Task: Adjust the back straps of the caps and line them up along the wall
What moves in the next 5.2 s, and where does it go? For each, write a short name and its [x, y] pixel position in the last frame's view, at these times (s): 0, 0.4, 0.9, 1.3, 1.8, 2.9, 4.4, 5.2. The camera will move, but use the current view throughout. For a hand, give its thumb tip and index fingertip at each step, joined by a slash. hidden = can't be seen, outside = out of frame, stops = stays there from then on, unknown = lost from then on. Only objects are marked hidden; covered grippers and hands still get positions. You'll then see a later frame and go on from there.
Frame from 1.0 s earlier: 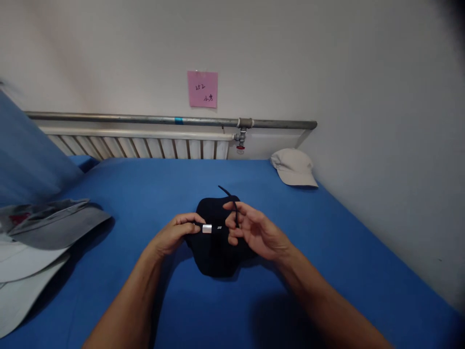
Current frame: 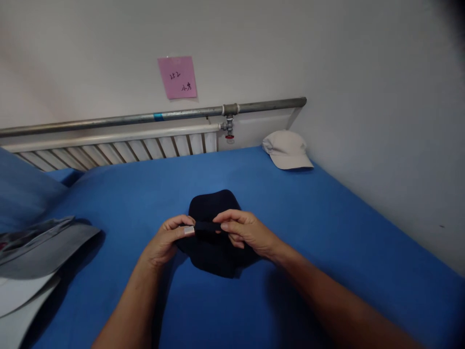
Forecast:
left hand: [194, 228]/[192, 228] [193, 227]/[193, 231] [196, 226]/[195, 229] [199, 225]/[198, 229] [206, 230]/[202, 233] [208, 240]/[205, 242] [203, 255]/[209, 251] [206, 232]/[208, 222]
right hand: [221, 226]/[214, 221] [220, 229]/[213, 223] [217, 232]/[212, 227] [216, 231]/[210, 227] [217, 235]/[215, 228] [209, 235]/[212, 243] [214, 244]/[208, 244] [216, 236]/[218, 239]

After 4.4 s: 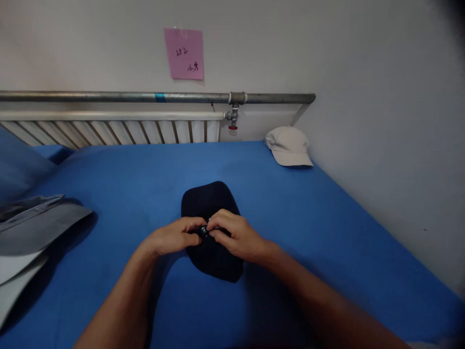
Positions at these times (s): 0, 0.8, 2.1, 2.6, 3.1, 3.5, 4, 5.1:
left hand: [201, 242]/[208, 238] [206, 219]/[209, 210] [213, 220]/[211, 213] [209, 219]/[208, 210] [209, 218]/[206, 212] [210, 217]/[210, 216] [211, 227]/[211, 227] [203, 223]/[200, 225]
right hand: [213, 232]/[208, 232] [216, 224]/[218, 227] [218, 226]/[217, 231] [218, 221]/[217, 217] [216, 222]/[216, 219] [216, 223]/[216, 221] [217, 227]/[216, 223] [235, 233]/[226, 215]

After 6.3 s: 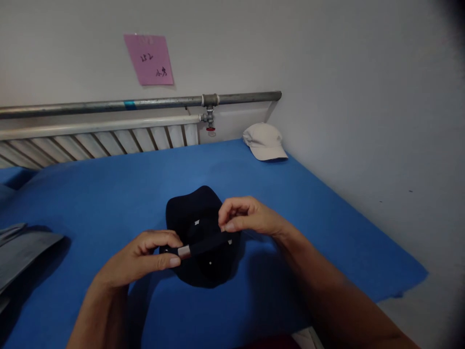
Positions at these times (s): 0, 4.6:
dark navy baseball cap: [203, 238] [186, 239]
left hand: [178, 258]/[183, 256] [156, 202]/[168, 200]
right hand: [225, 224]/[222, 219] [209, 213]/[211, 214]

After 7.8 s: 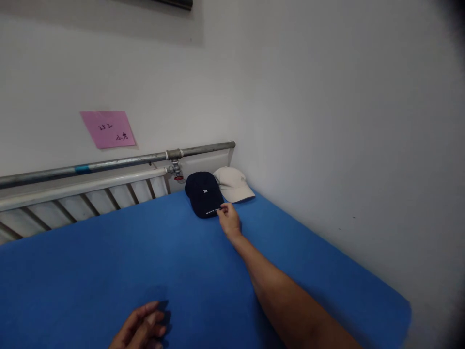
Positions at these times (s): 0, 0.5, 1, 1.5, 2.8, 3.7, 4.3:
gray baseball cap with red patch: hidden hidden hidden hidden [138, 278] outside outside
right hand: [217, 211]/[216, 205] [212, 216]/[202, 214] [214, 215]/[204, 212] [195, 251]/[191, 249] [194, 267]/[191, 256] [169, 344]/[169, 342] [201, 321]/[171, 311]

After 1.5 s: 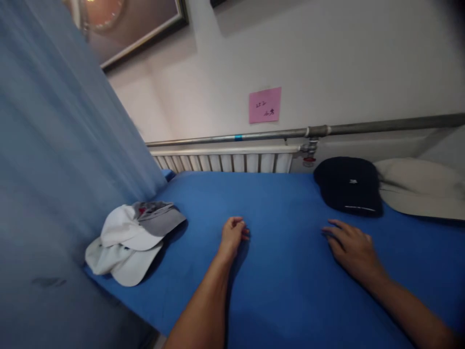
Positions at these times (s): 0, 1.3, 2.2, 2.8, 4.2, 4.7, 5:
gray baseball cap with red patch: [158, 216] [298, 219] [276, 248] [278, 255] [299, 258] [294, 258] [298, 264]
left hand: [244, 219]/[242, 218] [255, 233]/[255, 238] [241, 221]/[240, 218] [272, 267]/[263, 269] [292, 282]/[299, 285] [313, 310]/[318, 313] [300, 298]/[301, 299]
right hand: [329, 235]/[320, 231] [332, 245]/[328, 235] [304, 276]/[303, 275] [342, 288]/[310, 258] [350, 296]/[333, 291] [318, 288]/[299, 270] [322, 294]/[302, 283]

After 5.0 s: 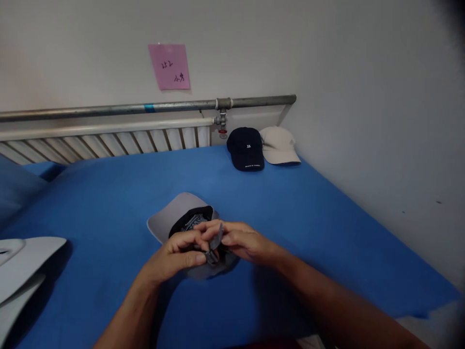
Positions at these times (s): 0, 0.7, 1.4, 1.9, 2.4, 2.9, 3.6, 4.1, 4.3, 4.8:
left hand: [205, 255]/[207, 255] [202, 248]/[201, 239] [205, 241]/[204, 240] [207, 239]/[203, 238] [208, 243]/[202, 238] [205, 241]/[200, 237] [207, 245]/[203, 241] [212, 246]/[206, 244] [213, 250]/[208, 245] [213, 252]/[209, 244]
right hand: [219, 242]/[204, 242] [214, 229]/[214, 232] [213, 243]/[212, 245] [214, 243]/[213, 238] [210, 245]/[209, 241] [219, 227]/[222, 225] [212, 242]/[215, 243] [215, 246]/[218, 248] [214, 246]/[218, 247] [215, 245]/[218, 244]

